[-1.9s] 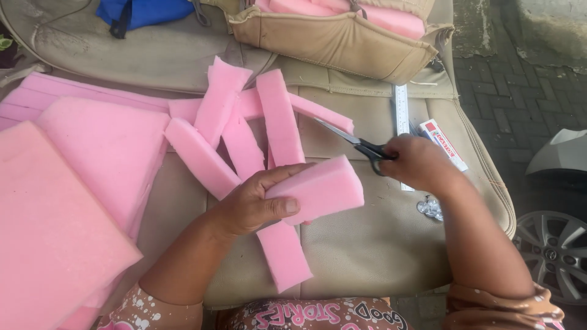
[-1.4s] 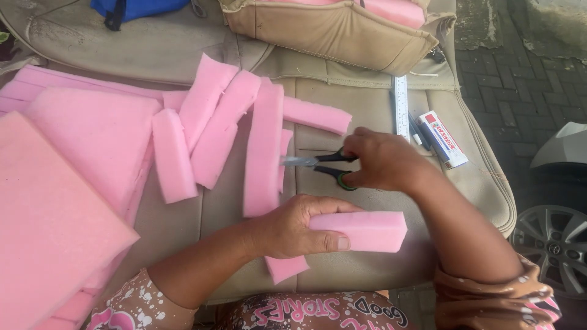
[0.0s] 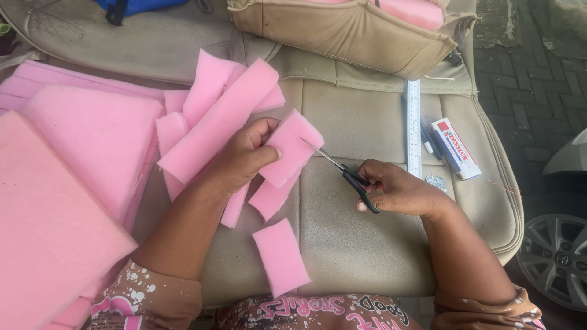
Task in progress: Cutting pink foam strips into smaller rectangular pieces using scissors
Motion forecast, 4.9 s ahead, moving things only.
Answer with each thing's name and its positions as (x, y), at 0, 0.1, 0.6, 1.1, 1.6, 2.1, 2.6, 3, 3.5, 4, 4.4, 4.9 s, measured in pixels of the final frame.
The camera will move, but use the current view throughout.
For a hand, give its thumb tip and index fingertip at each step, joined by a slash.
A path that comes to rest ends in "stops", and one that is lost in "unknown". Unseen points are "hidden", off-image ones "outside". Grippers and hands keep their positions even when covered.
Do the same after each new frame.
black-handled scissors: (345, 171) (342, 171) (343, 174) (337, 179) (330, 179) (328, 181) (327, 182) (330, 181) (368, 149) (348, 159) (340, 167) (340, 168)
thick pink foam block: (292, 148) (288, 153) (286, 157) (285, 166) (286, 172) (290, 179) (294, 182) (293, 190) (326, 168) (291, 139) stops
left hand: (282, 153)/(286, 131) (290, 148)/(290, 133) (292, 155)/(291, 145) (292, 164)/(292, 158) (299, 168)/(296, 162) (297, 176)/(291, 171) (295, 185)/(295, 178) (298, 186)/(299, 181) (318, 169)/(303, 156) (291, 141)/(288, 124) (286, 136)/(282, 118) (288, 141)/(285, 123)
right hand: (356, 208)/(361, 192) (351, 210)/(358, 193) (355, 212)/(362, 197) (349, 216)/(359, 203) (341, 217)/(351, 203) (339, 213)/(354, 204) (338, 214)/(352, 202) (340, 207)/(355, 202) (341, 186)/(344, 162) (343, 195)/(346, 183) (337, 204)/(346, 190) (340, 202)/(354, 200)

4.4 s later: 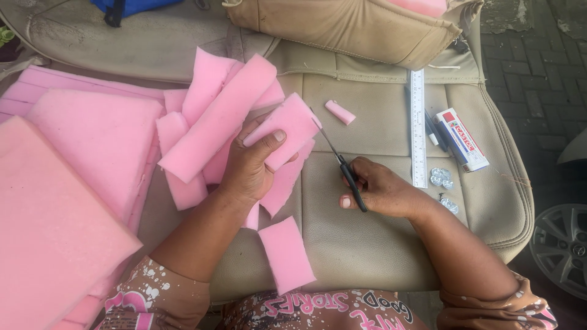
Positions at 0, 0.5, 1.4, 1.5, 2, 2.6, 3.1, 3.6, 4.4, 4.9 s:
black-handled scissors: (341, 161) (341, 163) (338, 162) (338, 164) (338, 160) (332, 170) (329, 171) stops
thick pink foam block: (285, 130) (286, 134) (291, 144) (293, 145) (300, 156) (273, 115) (292, 122) (290, 125) (291, 144) (296, 155)
small pink foam offcut: hidden hidden (323, 125) (327, 127) (313, 106) stops
left hand: (284, 132)/(280, 114) (286, 136)/(284, 118) (297, 148)/(294, 130) (298, 150)/(295, 131) (302, 158)/(300, 137) (269, 126)/(253, 106) (289, 135)/(272, 115) (289, 137)/(275, 118) (291, 139)/(287, 131) (295, 142)/(295, 141)
right hand: (338, 200)/(348, 185) (342, 198)/(356, 194) (337, 194)/(355, 192) (335, 198)/(350, 195) (335, 191)/(349, 194) (331, 201)/(344, 193) (330, 206)/(343, 195) (328, 203)/(344, 201) (324, 200)/(339, 197) (325, 204)/(338, 201)

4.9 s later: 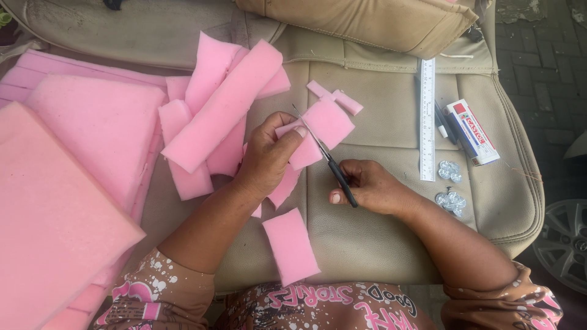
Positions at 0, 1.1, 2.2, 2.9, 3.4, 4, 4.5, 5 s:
black-handled scissors: (330, 161) (339, 165) (332, 165) (339, 165) (334, 167) (333, 167) (349, 151) (396, 104)
thick pink foam block: (301, 145) (300, 135) (301, 150) (301, 143) (298, 144) (307, 156) (302, 147) (355, 122)
small pink foam cube: (328, 122) (334, 86) stops
left hand: (301, 131)/(300, 130) (308, 144)/(306, 136) (309, 160)/(308, 156) (305, 147)/(305, 135) (299, 149)/(300, 140) (308, 161)/(313, 152) (297, 151)/(310, 134) (343, 128)/(337, 104)
right hand: (329, 196)/(343, 192) (338, 199)/(353, 184) (336, 195)/(354, 189) (339, 200)/(355, 184) (337, 197)/(356, 188) (333, 201)/(351, 186) (346, 183)/(358, 180) (377, 139)/(384, 140)

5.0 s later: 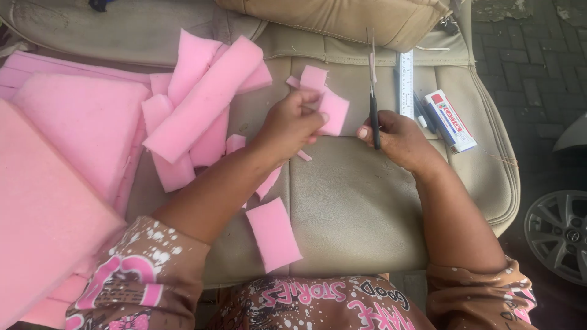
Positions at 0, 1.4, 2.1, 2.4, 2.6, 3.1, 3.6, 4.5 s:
black-handled scissors: (373, 95) (336, 138) (329, 139) (327, 138) (328, 137) (328, 135) (329, 138) (322, 143)
thick pink foam block: (332, 112) (361, 100) stops
small pink foam cube: (314, 79) (304, 111) (285, 97) (286, 98) (289, 98) (298, 110) (281, 102) (285, 103)
left hand: (322, 119)/(317, 97) (299, 113)/(290, 99) (291, 105)/(277, 80) (289, 107)/(274, 80) (294, 109)/(282, 82) (302, 123)/(295, 91) (286, 108)/(279, 85) (292, 109)/(286, 90)
right hand: (356, 129)/(365, 132) (329, 173)/(336, 174) (322, 171)/(341, 162) (324, 171)/(342, 167) (323, 170)/(341, 167) (320, 166)/(339, 165) (324, 173)/(339, 169) (316, 175)/(336, 169)

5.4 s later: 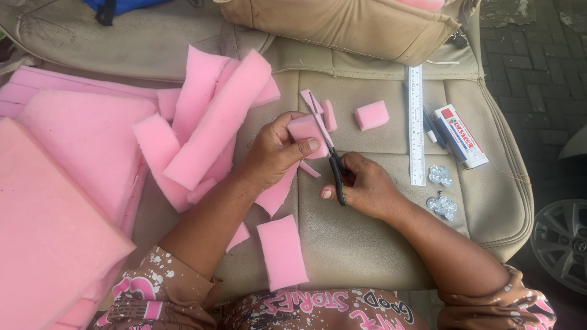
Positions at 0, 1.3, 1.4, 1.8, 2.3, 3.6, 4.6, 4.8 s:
black-handled scissors: (332, 154) (340, 148) (342, 151) (337, 153) (332, 160) (327, 161) (399, 116) (425, 98)
small pink foam cube: (308, 136) (308, 140) (303, 134) (290, 111) (290, 121) (292, 138) (359, 130) (393, 96)
left hand: (319, 144)/(316, 123) (313, 151)/(311, 127) (310, 143)/(305, 120) (292, 115)/(284, 100) (304, 127)/(293, 109) (301, 129)/(299, 123) (319, 143)/(314, 117) (318, 142)/(317, 122)
right hand: (323, 189)/(342, 180) (326, 179)/(340, 181) (331, 181)/(345, 178) (328, 185)/(343, 180) (327, 191)/(344, 181) (325, 192)/(344, 191) (364, 138)/(378, 129) (391, 116)/(407, 112)

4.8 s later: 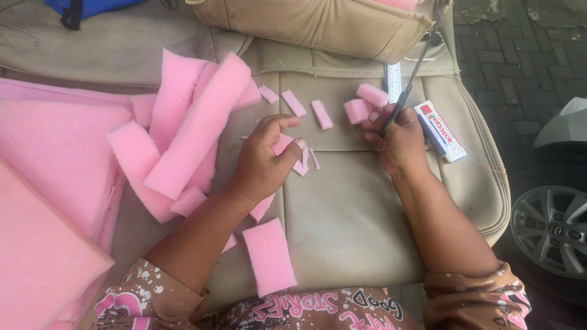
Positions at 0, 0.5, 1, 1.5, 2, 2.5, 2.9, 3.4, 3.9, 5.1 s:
black-handled scissors: (404, 95) (370, 122) (368, 121) (366, 121) (366, 118) (367, 120) (333, 163) (350, 122) (340, 141) (321, 162)
thick pink foam block: (357, 111) (385, 100) stops
small pink foam cube: (372, 94) (391, 85) stops
flat pink foam rectangle: (269, 257) (269, 257) (269, 257) (269, 257) (269, 257) (261, 283) (247, 267) stops
ragged pink foam strip: (273, 179) (273, 179) (272, 209) (269, 205) (269, 205) (255, 211) (228, 208) (274, 209) (275, 120) (279, 146)
small pink foam offcut: (321, 115) (321, 115) (321, 115) (321, 115) (321, 115) (352, 273) (350, 266) stops
small pink foam offcut: (293, 103) (292, 102) (305, 147) (317, 191) (317, 191) (321, 270) (325, 259) stops
left hand: (300, 143)/(298, 123) (339, 150)/(341, 121) (344, 221)/(337, 202) (292, 118)/(296, 123) (294, 129)/(301, 127) (354, 238)/(358, 216) (342, 173)/(337, 169) (268, 220)/(262, 201) (282, 121)/(284, 111) (290, 145)/(291, 145)
right hand: (371, 114)/(387, 109) (340, 150)/(344, 138) (340, 146)/(340, 142) (337, 145)/(336, 146) (340, 144)/(339, 146) (335, 148)/(335, 148) (323, 195)/(326, 184) (334, 160)/(334, 162) (343, 173)/(349, 170) (328, 191)/(338, 185)

